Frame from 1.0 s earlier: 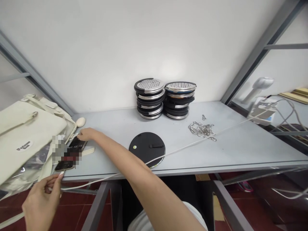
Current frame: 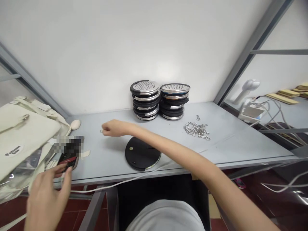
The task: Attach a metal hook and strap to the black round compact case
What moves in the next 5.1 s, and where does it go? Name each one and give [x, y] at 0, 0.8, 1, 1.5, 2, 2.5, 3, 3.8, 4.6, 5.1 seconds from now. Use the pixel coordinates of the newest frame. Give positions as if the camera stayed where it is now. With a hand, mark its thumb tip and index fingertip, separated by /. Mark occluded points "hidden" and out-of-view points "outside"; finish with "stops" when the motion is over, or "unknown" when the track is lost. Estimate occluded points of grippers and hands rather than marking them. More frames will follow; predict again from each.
small metal hook: [102, 131] [160, 142] stops
right hand: [103, 133]/[109, 135] [163, 142]/[166, 148] [161, 143]/[166, 150] [161, 144]/[166, 150] [161, 145]/[165, 152] [161, 147]/[166, 153] [161, 145]/[164, 152] [161, 144]/[163, 150] [161, 148]/[167, 153] [161, 145]/[166, 152]

